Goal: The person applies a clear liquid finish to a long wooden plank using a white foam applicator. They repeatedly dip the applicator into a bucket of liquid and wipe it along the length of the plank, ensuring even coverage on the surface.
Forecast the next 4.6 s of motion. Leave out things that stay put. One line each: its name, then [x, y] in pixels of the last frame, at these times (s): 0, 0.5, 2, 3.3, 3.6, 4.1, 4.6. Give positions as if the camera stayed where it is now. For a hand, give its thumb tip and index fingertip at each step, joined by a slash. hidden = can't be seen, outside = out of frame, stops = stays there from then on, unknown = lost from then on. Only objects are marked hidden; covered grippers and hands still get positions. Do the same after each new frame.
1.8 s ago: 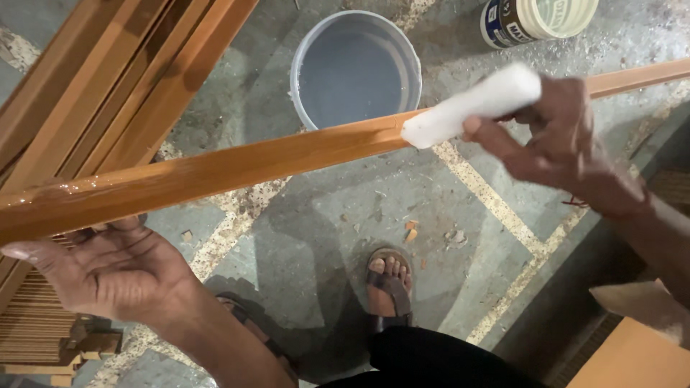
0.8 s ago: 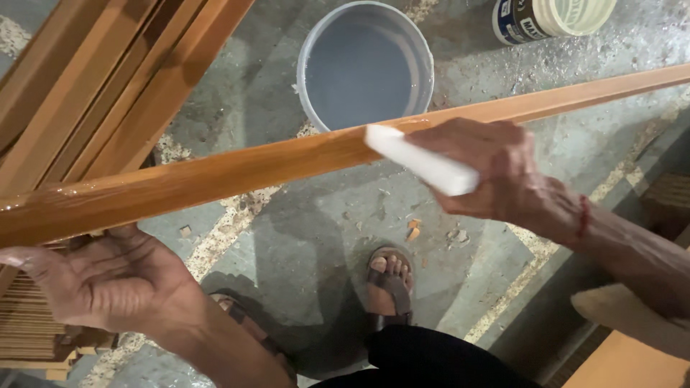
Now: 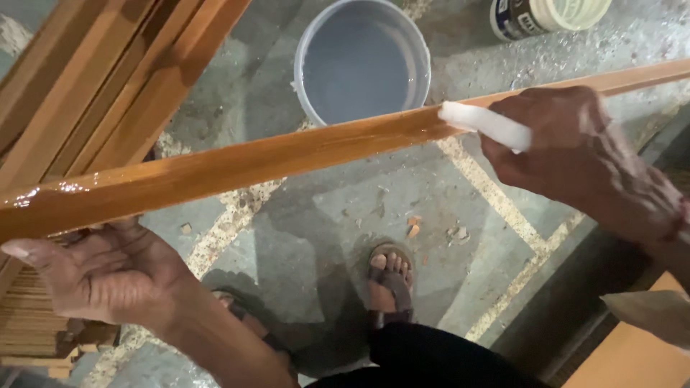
long orange-brown angled plank: [345, 141] [276, 158] [346, 138] [353, 149] [348, 152] [324, 158] [369, 143]
white foam applicator: [485, 124] [336, 175] [441, 129] [446, 154] [413, 155] [404, 167] [499, 166]
left hand: [44, 249]/[33, 214] [32, 245]/[42, 221] [42, 237]/[27, 214] [66, 229]/[47, 217] [78, 228]/[64, 205] [74, 221]/[66, 210] [106, 201]/[83, 186]
right hand: [491, 143]/[492, 118] [363, 187]/[325, 147] [451, 144]/[424, 102] [439, 165]/[425, 141] [421, 151]/[400, 137] [415, 171]/[393, 151] [502, 171]/[490, 163]

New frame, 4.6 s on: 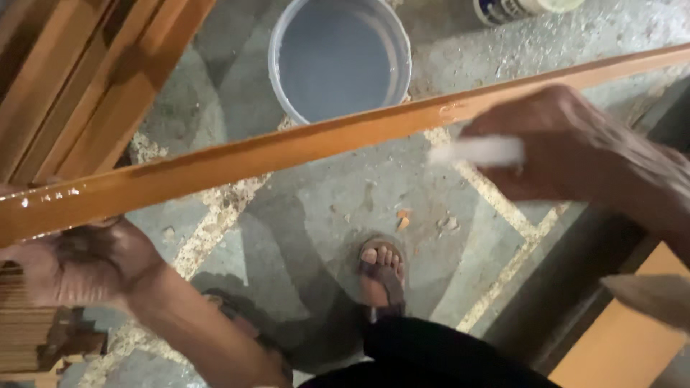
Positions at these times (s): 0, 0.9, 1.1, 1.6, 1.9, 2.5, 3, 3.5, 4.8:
long orange-brown angled plank: [345, 134] [346, 136] [310, 140] [334, 131] [333, 136] [336, 125] [348, 134] [347, 134] [267, 153]
white foam applicator: [478, 151] [451, 111] [366, 154] [478, 76] [368, 38] [396, 28] [441, 40] [465, 85] [309, 171]
left hand: [61, 209]/[33, 195] [27, 242]/[13, 244] outside/[7, 238] [7, 254]/[16, 254] outside/[15, 272] [24, 239]/[9, 197] outside/[10, 281] outside [83, 221]/[95, 200]
right hand: [480, 156]/[469, 148] [440, 132]/[434, 106] [373, 155]/[353, 124] [472, 95]/[470, 67] [360, 58]/[362, 30] [438, 15]/[437, 27] [457, 31]/[456, 50] [453, 118]/[453, 107] [332, 180]/[316, 149]

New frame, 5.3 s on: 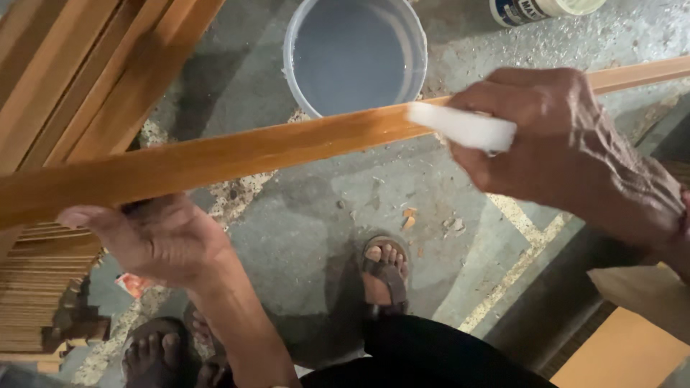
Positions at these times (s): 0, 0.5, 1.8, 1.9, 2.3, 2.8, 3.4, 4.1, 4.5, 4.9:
long orange-brown angled plank: [345, 133] [349, 137] [364, 129] [364, 134] [378, 136] [315, 150] [257, 181] [302, 160] [301, 162] [295, 159]
white foam applicator: [463, 126] [466, 135] [480, 129] [519, 123] [556, 57] [480, 93] [398, 163] [478, 121] [427, 153] [487, 125]
left hand: [95, 215]/[113, 189] [99, 211]/[122, 181] [90, 217]/[79, 170] [85, 213]/[79, 176] [99, 213]/[96, 178] [53, 221]/[25, 169] [44, 238]/[8, 190] [18, 249]/outside [24, 241]/outside [53, 244]/outside
right hand: [458, 137]/[450, 112] [467, 153]/[464, 112] [484, 148]/[469, 118] [511, 130]/[515, 104] [536, 86]/[555, 63] [456, 137]/[456, 95] [376, 173]/[360, 154] [472, 151]/[465, 119] [440, 160]/[407, 141] [494, 141]/[480, 121]

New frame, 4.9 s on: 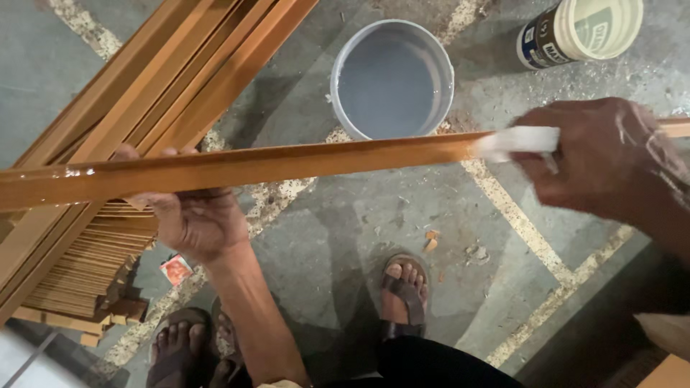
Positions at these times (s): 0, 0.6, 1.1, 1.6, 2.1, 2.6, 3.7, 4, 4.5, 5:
long orange-brown angled plank: [345, 158] [361, 156] [374, 158] [363, 175] [359, 175] [362, 169] [358, 187] [356, 190] [370, 185] [372, 184]
white foam applicator: [517, 141] [523, 155] [475, 160] [460, 76] [428, 74] [486, 67] [470, 161] [418, 167] [465, 169] [551, 140]
left hand: [160, 197]/[128, 148] [170, 183]/[137, 152] [159, 191]/[132, 163] [38, 232]/[69, 215] [78, 210]/[65, 207] [74, 223]/[39, 206] [56, 232]/[37, 219] [70, 236]/[50, 228] [76, 230]/[82, 249] [88, 237]/[87, 254]
right hand: [524, 156]/[512, 138] [535, 163]/[532, 153] [497, 166]/[478, 149] [458, 91]/[459, 66] [435, 91]/[445, 73] [498, 71]/[490, 77] [461, 177]/[459, 158] [417, 167]/[409, 158] [489, 174]/[465, 159] [565, 161]/[569, 141]

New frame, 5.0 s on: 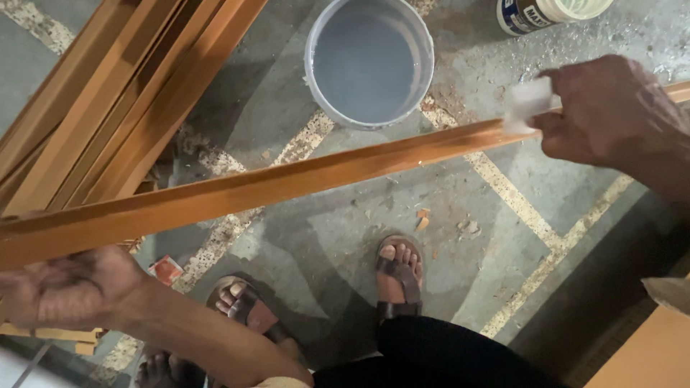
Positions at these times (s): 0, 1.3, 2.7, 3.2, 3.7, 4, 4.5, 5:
long orange-brown angled plank: [345, 168] [349, 173] hidden hidden [381, 164] [376, 166] [358, 155] [347, 151]
white foam applicator: [527, 102] [453, 137] [581, 123] [505, 190] [519, 181] [513, 160] [446, 167] [475, 149]
left hand: [36, 266]/[39, 284] outside/[17, 288] unknown
right hand: [542, 124]/[545, 101] [455, 149]/[438, 133] [585, 146]/[581, 123] [515, 195]/[505, 174] [515, 182]/[519, 164] [518, 173]/[512, 143] [442, 179]/[441, 145] [480, 175]/[481, 136]

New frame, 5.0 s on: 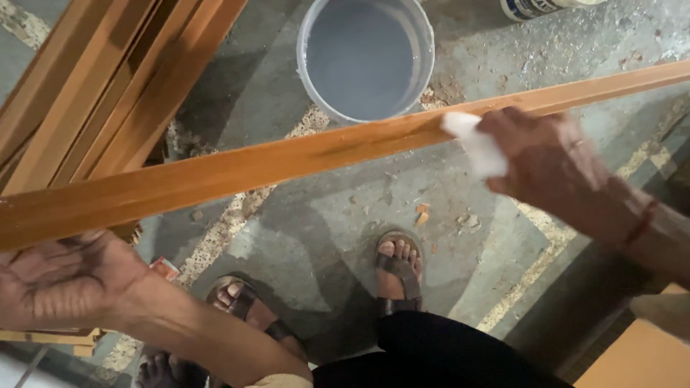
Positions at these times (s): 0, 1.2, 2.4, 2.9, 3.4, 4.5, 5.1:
long orange-brown angled plank: [345, 147] [319, 192] hidden hidden [449, 141] [310, 175] [308, 159]
white foam applicator: [475, 143] [372, 37] [359, 54] [393, 22] [374, 28] [339, 42] [378, 26]
left hand: [13, 253]/[32, 263] [99, 279]/[87, 255] unknown
right hand: [481, 171]/[481, 131] [379, 50]/[374, 27] [366, 59]/[378, 34] [396, 25]/outside outside [345, 58]/[346, 36] [387, 18]/[387, 27]

